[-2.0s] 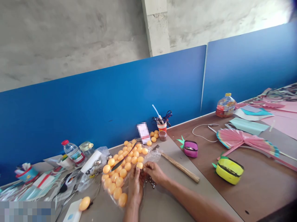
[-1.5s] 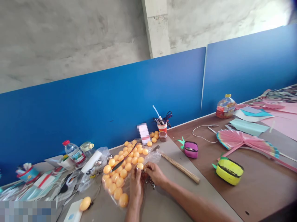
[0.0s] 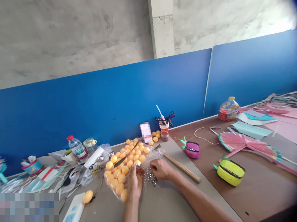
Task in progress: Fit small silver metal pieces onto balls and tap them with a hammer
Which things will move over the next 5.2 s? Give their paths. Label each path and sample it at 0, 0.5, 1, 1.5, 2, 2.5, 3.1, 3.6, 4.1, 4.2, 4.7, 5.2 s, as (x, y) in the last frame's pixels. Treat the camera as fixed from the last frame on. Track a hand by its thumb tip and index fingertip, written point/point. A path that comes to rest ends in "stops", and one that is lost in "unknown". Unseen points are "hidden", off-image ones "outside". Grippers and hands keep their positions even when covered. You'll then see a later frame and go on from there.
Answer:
left hand: (136, 163)/(137, 164) (136, 163)/(136, 165) (138, 164)/(138, 165) (140, 164)/(141, 163) (140, 164)/(143, 165) (141, 164)/(144, 164) (142, 164)/(144, 164) (141, 163)/(142, 162) (140, 165)/(138, 159) (142, 165)/(138, 158) stops
right hand: (154, 171)/(153, 173) (153, 172)/(152, 175) (147, 164)/(150, 164) (146, 166)/(148, 165) (145, 169)/(146, 168) (145, 169)/(147, 169) (146, 169)/(147, 168) (146, 164)/(149, 164) (157, 168)/(155, 169) (158, 169)/(155, 170) (157, 171)/(155, 172) (149, 162)/(151, 163)

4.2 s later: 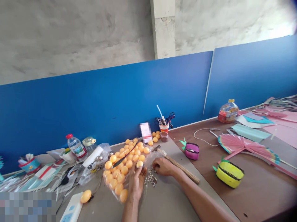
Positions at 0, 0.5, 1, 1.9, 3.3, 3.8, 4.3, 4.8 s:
left hand: (142, 165)/(138, 158) (143, 166)/(139, 159) (143, 166)/(139, 159) (144, 166)/(141, 159) (145, 167)/(141, 163) (143, 165)/(142, 162) (139, 164)/(139, 165) (139, 163)/(140, 164)
right hand: (157, 169)/(154, 171) (157, 171)/(155, 172) (148, 163)/(150, 163) (146, 168)/(147, 167) (145, 168)/(148, 168) (149, 163)/(152, 166) (156, 172)/(154, 173) (154, 172)/(153, 174)

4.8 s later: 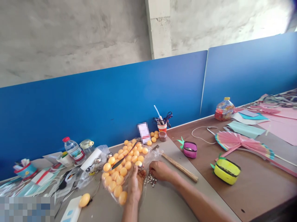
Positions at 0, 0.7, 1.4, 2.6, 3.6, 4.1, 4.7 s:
left hand: (138, 164)/(139, 165) (134, 163)/(138, 166) (139, 164)/(139, 159) (141, 165)/(139, 160) (141, 166)/(140, 161) (138, 164)/(139, 165) (138, 164)/(139, 165)
right hand: (153, 172)/(152, 174) (148, 163)/(150, 165) (144, 167)/(146, 167) (143, 168)/(146, 167) (144, 167)/(147, 165) (153, 172)/(153, 172) (151, 170)/(150, 170)

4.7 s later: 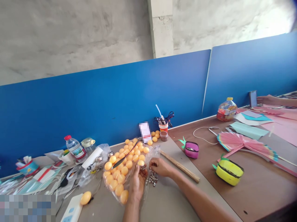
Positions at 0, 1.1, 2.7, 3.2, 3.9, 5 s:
left hand: (139, 164)/(140, 164) (142, 164)/(143, 165) (144, 166)/(142, 163) (144, 166)/(141, 163) (137, 163)/(139, 165) (144, 166)/(140, 156)
right hand: (152, 169)/(151, 170) (146, 167)/(148, 166) (145, 169)/(147, 167) (146, 170)/(148, 167) (156, 174)/(154, 173) (149, 162)/(148, 162)

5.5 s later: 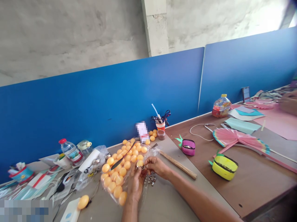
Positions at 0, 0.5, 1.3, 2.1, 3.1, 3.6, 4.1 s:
right hand: (145, 168)/(145, 166) (145, 168)/(145, 167) (146, 169)/(145, 168) (154, 172)/(153, 171) (145, 165)/(146, 165) (143, 168)/(145, 167) (142, 168)/(145, 167)

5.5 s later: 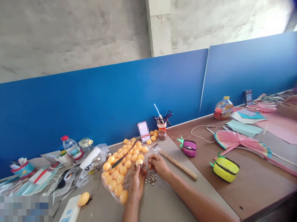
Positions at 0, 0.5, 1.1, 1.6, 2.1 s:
right hand: (148, 160)/(149, 160) (148, 161)/(150, 160) (145, 164)/(146, 163) (145, 166)/(146, 166) (146, 168)/(147, 165)

